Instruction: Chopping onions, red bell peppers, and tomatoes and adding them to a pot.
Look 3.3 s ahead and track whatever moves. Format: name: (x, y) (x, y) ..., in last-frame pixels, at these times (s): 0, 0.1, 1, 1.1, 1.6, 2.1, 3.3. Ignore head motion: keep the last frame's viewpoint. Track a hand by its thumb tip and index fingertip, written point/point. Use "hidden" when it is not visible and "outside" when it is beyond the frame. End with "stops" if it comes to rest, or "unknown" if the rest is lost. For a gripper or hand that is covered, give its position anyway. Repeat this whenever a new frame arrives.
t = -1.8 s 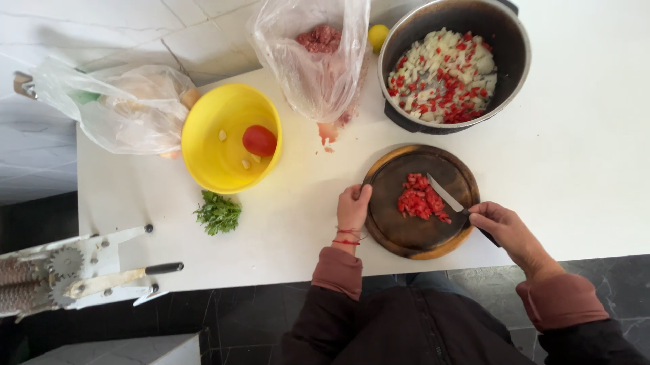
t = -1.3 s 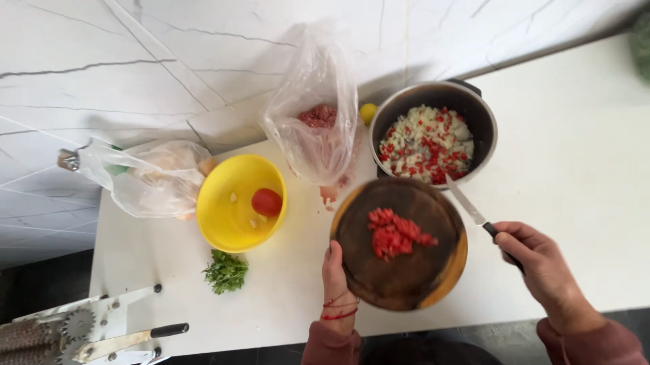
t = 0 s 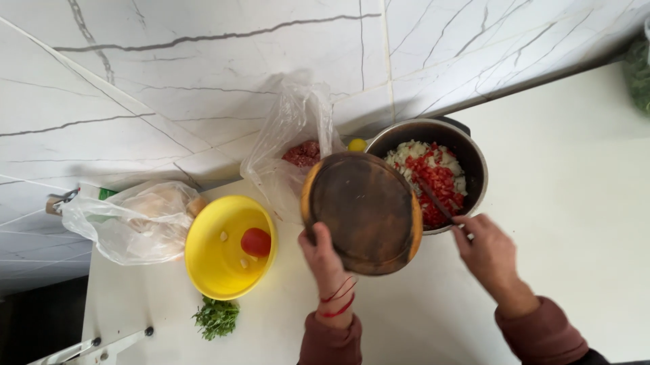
round wooden cutting board: (362, 213) (345, 225) (401, 311) (405, 315) stops
black-handled knife: (448, 215) (466, 204) (458, 184) (458, 167) (427, 198) (440, 210) (468, 187)
left hand: (313, 227)/(313, 222) (291, 246)/(292, 237) (353, 306)/(350, 299) (357, 311)/(348, 302) (344, 309)/(339, 299) (335, 317)/(332, 307) (340, 333)/(336, 317)
right hand: (454, 228)/(456, 221) (468, 211)/(472, 205) (469, 194)/(467, 186) (471, 180)/(468, 167) (433, 210)/(425, 195) (452, 224)/(451, 215) (483, 206)/(480, 195)

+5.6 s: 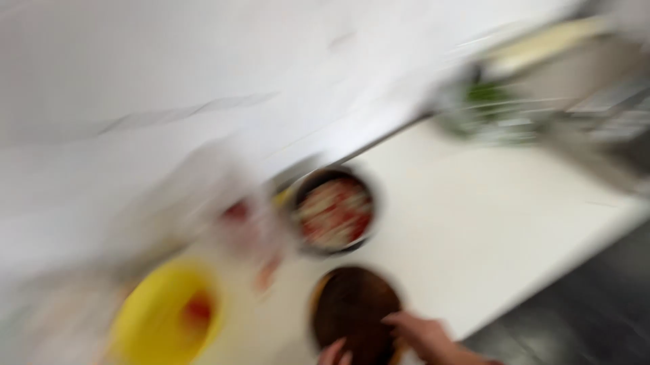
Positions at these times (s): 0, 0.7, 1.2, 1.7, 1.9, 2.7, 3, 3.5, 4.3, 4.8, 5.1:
black-handled knife: hidden (432, 322) (428, 333) outside outside outside outside outside (366, 346) outside outside
red tomato: (197, 311) (197, 311) (197, 311) outside outside outside outside outside outside outside outside
right hand: (402, 322)/(391, 306) (450, 343)/(445, 324) (448, 351)/(441, 333) outside outside outside outside outside (374, 363)/(361, 349) outside outside

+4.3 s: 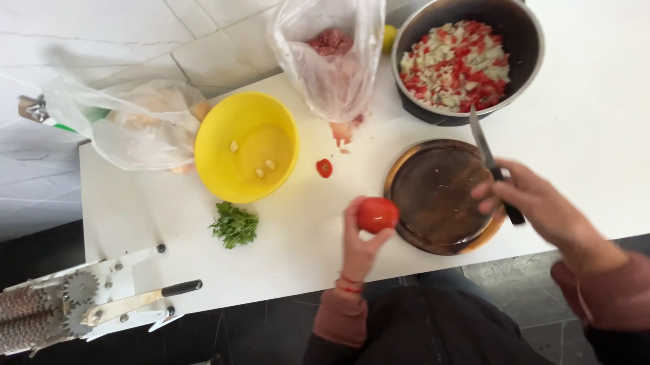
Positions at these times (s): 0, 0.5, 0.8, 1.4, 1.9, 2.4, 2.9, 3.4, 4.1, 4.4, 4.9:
black-handled knife: (491, 165) (491, 220) (471, 226) (460, 223) (509, 225) (508, 211) (479, 209) (474, 205) (461, 212) (475, 226) (458, 214)
red tomato: (377, 215) (444, 208) (447, 203) (444, 204) (440, 209) (450, 195) (446, 199) (442, 200) stops
red tomato half: hidden hidden hidden hidden (378, 176) (361, 188) stops
left hand: (389, 229)/(363, 198) (458, 228)/(436, 199) (459, 221)/(433, 201) (454, 219)/(429, 199) (381, 183)/(367, 165) (438, 208)/(447, 185) (447, 208)/(444, 191) (434, 211)/(442, 193) (433, 210)/(439, 191) (433, 209)/(435, 195) (431, 207)/(433, 198)
right hand: (492, 181)/(478, 168) (505, 240)/(504, 228) (487, 246)/(498, 245) (470, 231)/(482, 231) (515, 244)/(528, 250) (513, 229)/(510, 218) (493, 236)/(486, 210) (487, 231)/(483, 206) (483, 244)/(472, 216) (490, 254)/(479, 224) (479, 247)/(467, 218)

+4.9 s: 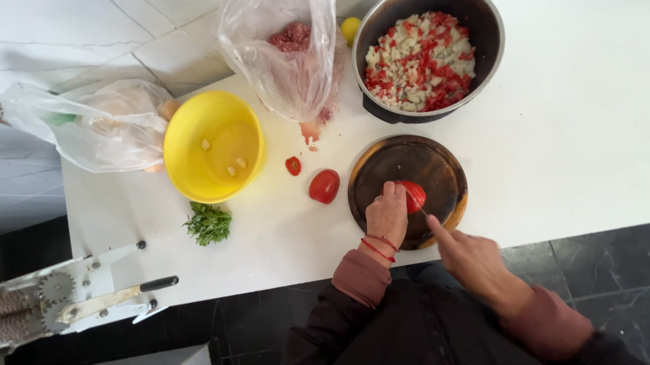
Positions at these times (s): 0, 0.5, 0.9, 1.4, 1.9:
black-handled knife: (424, 212) (417, 212) (421, 218) (428, 225) (407, 206)

